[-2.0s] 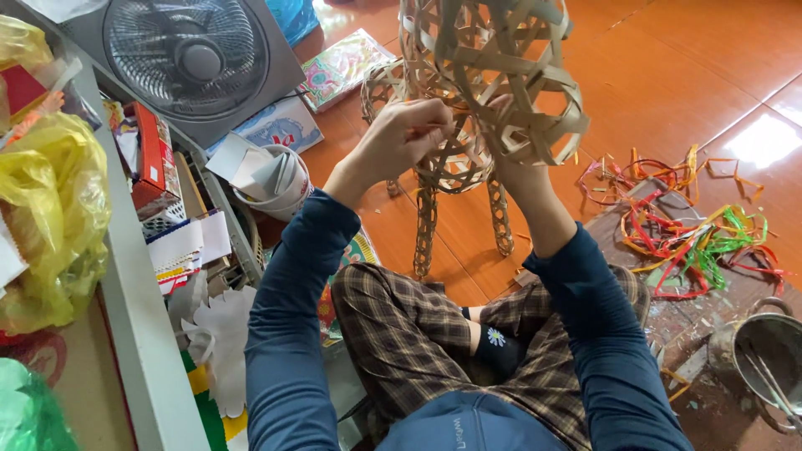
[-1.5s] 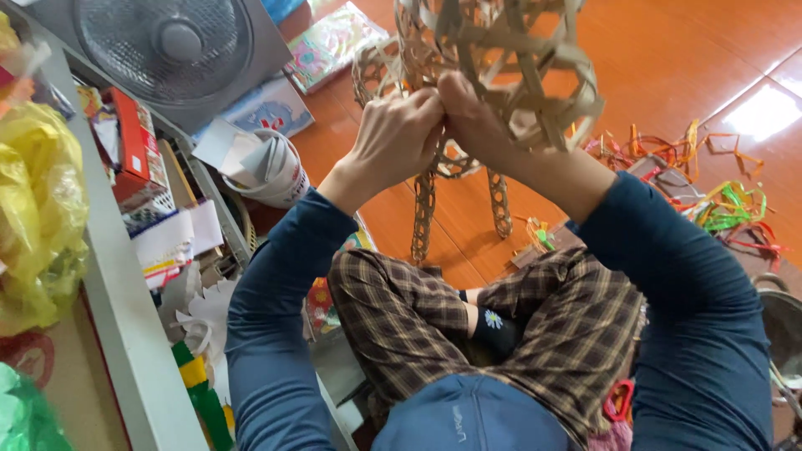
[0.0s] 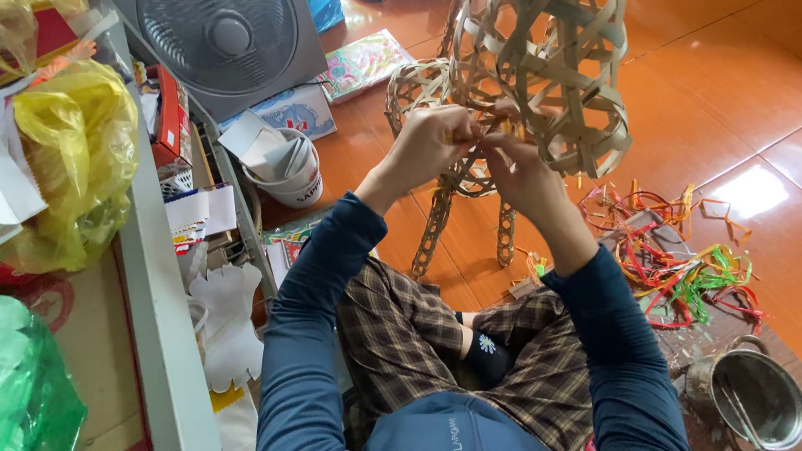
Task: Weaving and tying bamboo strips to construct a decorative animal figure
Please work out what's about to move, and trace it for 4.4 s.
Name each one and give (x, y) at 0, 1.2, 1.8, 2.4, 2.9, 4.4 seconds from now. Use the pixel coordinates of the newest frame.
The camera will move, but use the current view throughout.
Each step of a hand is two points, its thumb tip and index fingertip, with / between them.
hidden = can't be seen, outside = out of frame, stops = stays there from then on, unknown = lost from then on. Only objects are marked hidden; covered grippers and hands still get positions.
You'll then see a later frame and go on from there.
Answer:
woven bamboo animal figure: (489, 94) (487, 107) (484, 103) (481, 117) (461, 151) (464, 178)
left hand: (470, 143)/(466, 144) (472, 136)/(473, 141) (474, 145)/(477, 144) (439, 247)/(424, 213) (421, 242)/(409, 214) (418, 240)/(408, 220)
right hand: (484, 147)/(479, 144) (472, 138)/(478, 127) (482, 104)/(483, 112) (524, 183)/(542, 160) (482, 230)/(495, 208) (484, 258)/(490, 241)

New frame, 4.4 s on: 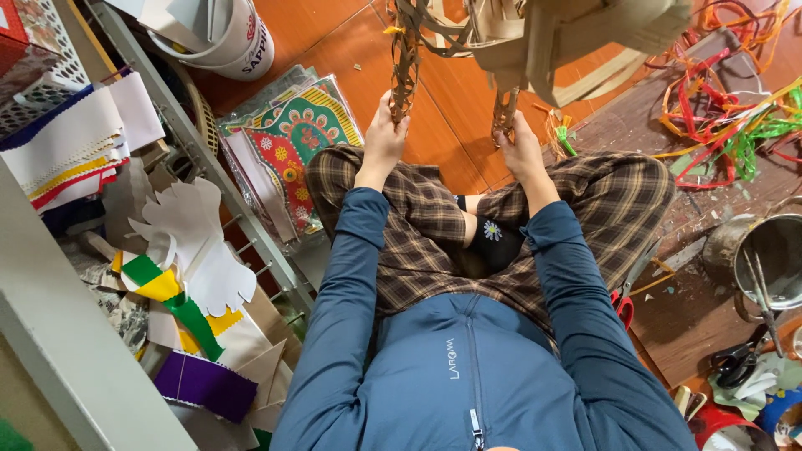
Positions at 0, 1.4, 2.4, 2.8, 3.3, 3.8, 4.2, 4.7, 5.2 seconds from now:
woven bamboo animal figure: (470, 25) (473, 25) outside outside outside outside outside outside (469, 2)
left hand: (411, 117)/(396, 90) (454, 161)/(453, 135) (453, 45)/(458, 27) (455, 37)/(454, 34) (452, 33)/(445, 2) outside outside outside outside
right hand: (491, 136)/(500, 114) (503, 129)/(530, 90) (458, 165)/(464, 132) (456, 165)/(461, 141) (461, 162)/(466, 138) (458, 161)/(463, 135) stops

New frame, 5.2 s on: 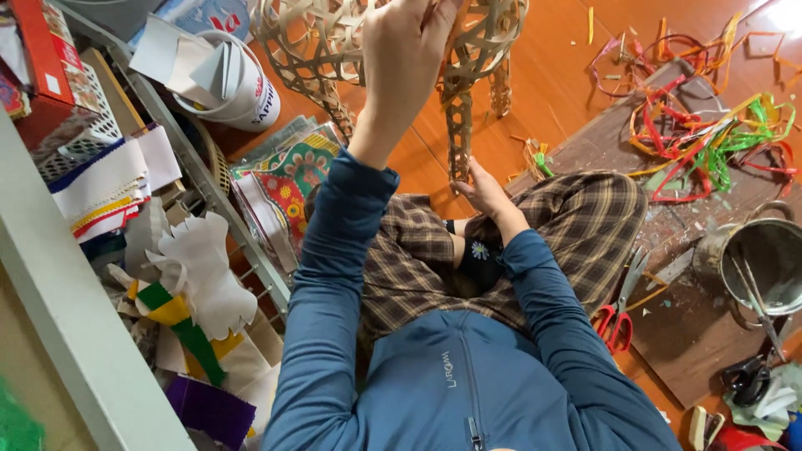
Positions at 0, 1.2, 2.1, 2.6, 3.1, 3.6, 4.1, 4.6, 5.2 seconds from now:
woven bamboo animal figure: (439, 44) (409, 29) stops
long yellow ribbon: hidden hidden (654, 190) (654, 190) (616, 196) (715, 111) (558, 194) (557, 209) (576, 212)
short green ribbon: (543, 164) hidden hidden (621, 112) (598, 99) stops
left hand: outside/(444, 18) (418, 208)/(415, 195) (425, 215)/(423, 201) (422, 216)/(420, 204) (422, 217)/(419, 205) (427, 208)/(424, 198) (452, 181)/(448, 181) (477, 197)/(476, 189) (452, 153)/(452, 156)
right hand: (453, 186)/(454, 159) (529, 160)/(531, 144) (534, 166)/(533, 166) (610, 119)/(656, 97) (621, 200)/(629, 193) (672, 141)/(677, 137) (476, 234)/(476, 228) (471, 182)/(474, 179) (473, 170)/(479, 167)

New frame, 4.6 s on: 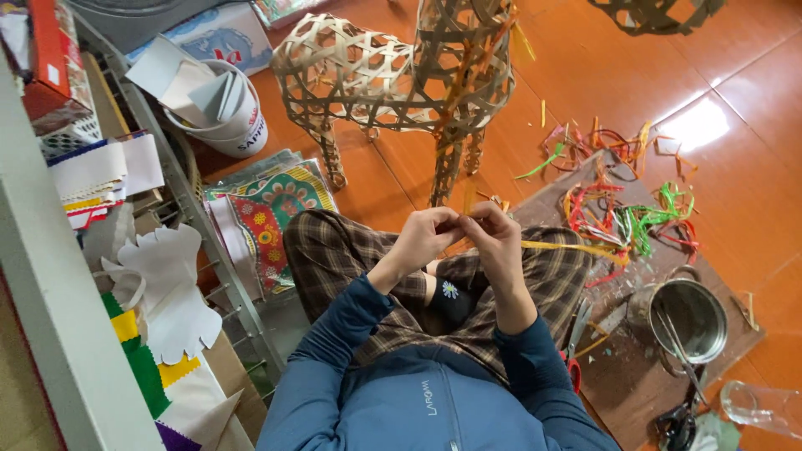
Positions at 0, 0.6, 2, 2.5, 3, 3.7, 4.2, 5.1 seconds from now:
woven bamboo animal figure: (420, 78) (420, 78) (420, 78) (420, 78) (453, 86) (445, 84) (450, 85) (446, 80)
long yellow ribbon: (545, 246) (564, 248) (573, 216) (575, 219) (573, 229) (590, 220) (597, 224) (574, 208)
left hand: (467, 234)/(467, 227) (453, 190)/(452, 194) (446, 213)/(447, 211) (452, 214)/(453, 212) (471, 147)/(473, 154) (463, 147)/(462, 142) (464, 146)/(465, 137) (482, 157)/(494, 154)
right hand: (462, 220)/(465, 218) (467, 209)/(473, 206) (490, 178)/(492, 188) (486, 177)/(488, 185) (472, 187)/(476, 173) (508, 143)/(501, 118) (497, 136)/(490, 109) (522, 138)/(518, 139)

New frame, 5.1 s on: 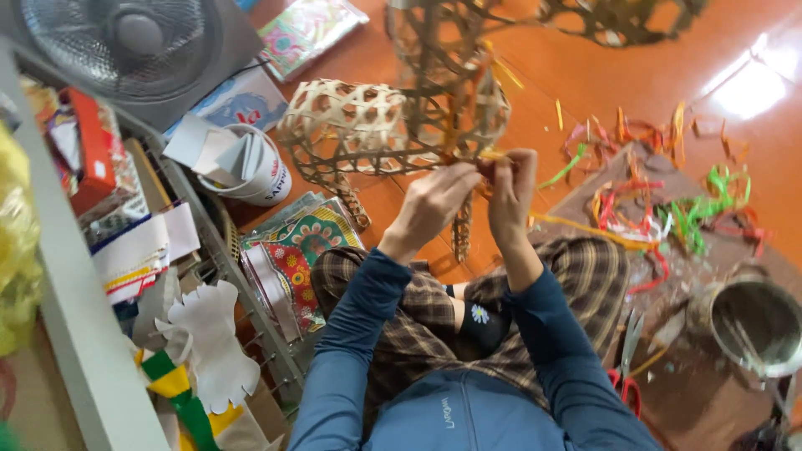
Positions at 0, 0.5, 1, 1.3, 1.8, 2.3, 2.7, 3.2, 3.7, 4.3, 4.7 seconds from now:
woven bamboo animal figure: (420, 113) (425, 108) (423, 112) (426, 111) (428, 108) (420, 112) (411, 114) (445, 102) (455, 101) (454, 112) (467, 107)
long yellow ribbon: (558, 222) (561, 224) (566, 226) (564, 226) (557, 226) (561, 233) (560, 216) (564, 220) (564, 221) (590, 224) (512, 185)
left hand: (469, 178)/(480, 174) (465, 173)/(475, 179) (463, 178)/(471, 189) (462, 176)/(476, 181) (473, 170)/(482, 175) (470, 176)/(471, 182) (454, 179)/(464, 178) (457, 174)/(465, 164) (463, 182)/(457, 170) (452, 188)/(454, 187) (482, 207)/(481, 206)
right hand: (504, 155)/(502, 156) (504, 162)/(508, 162) (487, 164)/(492, 150) (503, 156)/(502, 156) (487, 173)/(487, 176) (471, 194)/(493, 174) (469, 173)/(476, 172) (464, 171)/(459, 178) (473, 176)/(472, 172) (514, 173)/(519, 172) (523, 185)/(524, 197)

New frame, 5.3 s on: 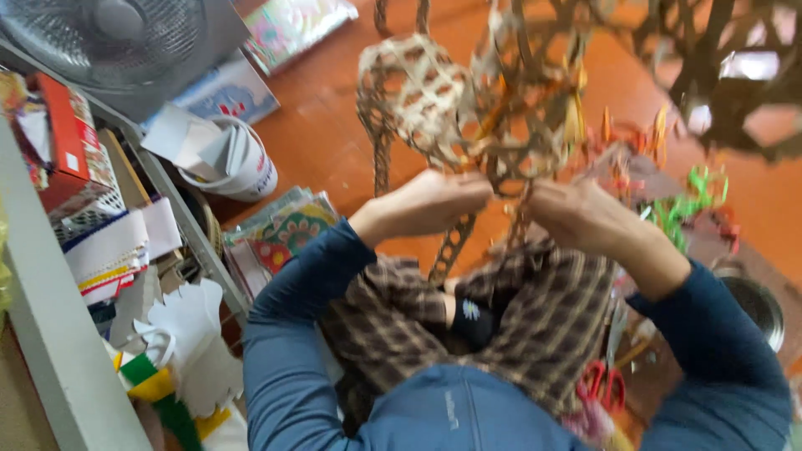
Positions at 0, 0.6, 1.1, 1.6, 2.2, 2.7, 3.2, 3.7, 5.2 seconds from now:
woven bamboo animal figure: (482, 100) (490, 102) (483, 105) (480, 106) (477, 112) (481, 106) (469, 116) (464, 124) (485, 78)
long yellow ribbon: (511, 198) (579, 238) (498, 233) (497, 228) (504, 227) (511, 236) (416, 169) (554, 218) (423, 183)
red-handled scissors: (606, 363) (606, 363) (606, 363) (606, 363) (606, 363) (606, 363) (606, 363) hidden (483, 206)
left hand: (472, 199)/(489, 199) (497, 200)/(506, 183) (494, 198)/(503, 189) (496, 204)/(492, 197) (491, 190)/(496, 182) (466, 212)/(468, 198) (436, 213)/(421, 183) (438, 222)/(414, 184) (423, 184)/(433, 199)
right hand: (530, 213)/(538, 217) (489, 227)/(490, 223) (502, 192)/(502, 185) (499, 202)/(502, 203) (510, 191)/(493, 182) (555, 174)/(570, 164) (508, 193)/(509, 193) (631, 257)/(636, 248) (475, 224)/(466, 220)

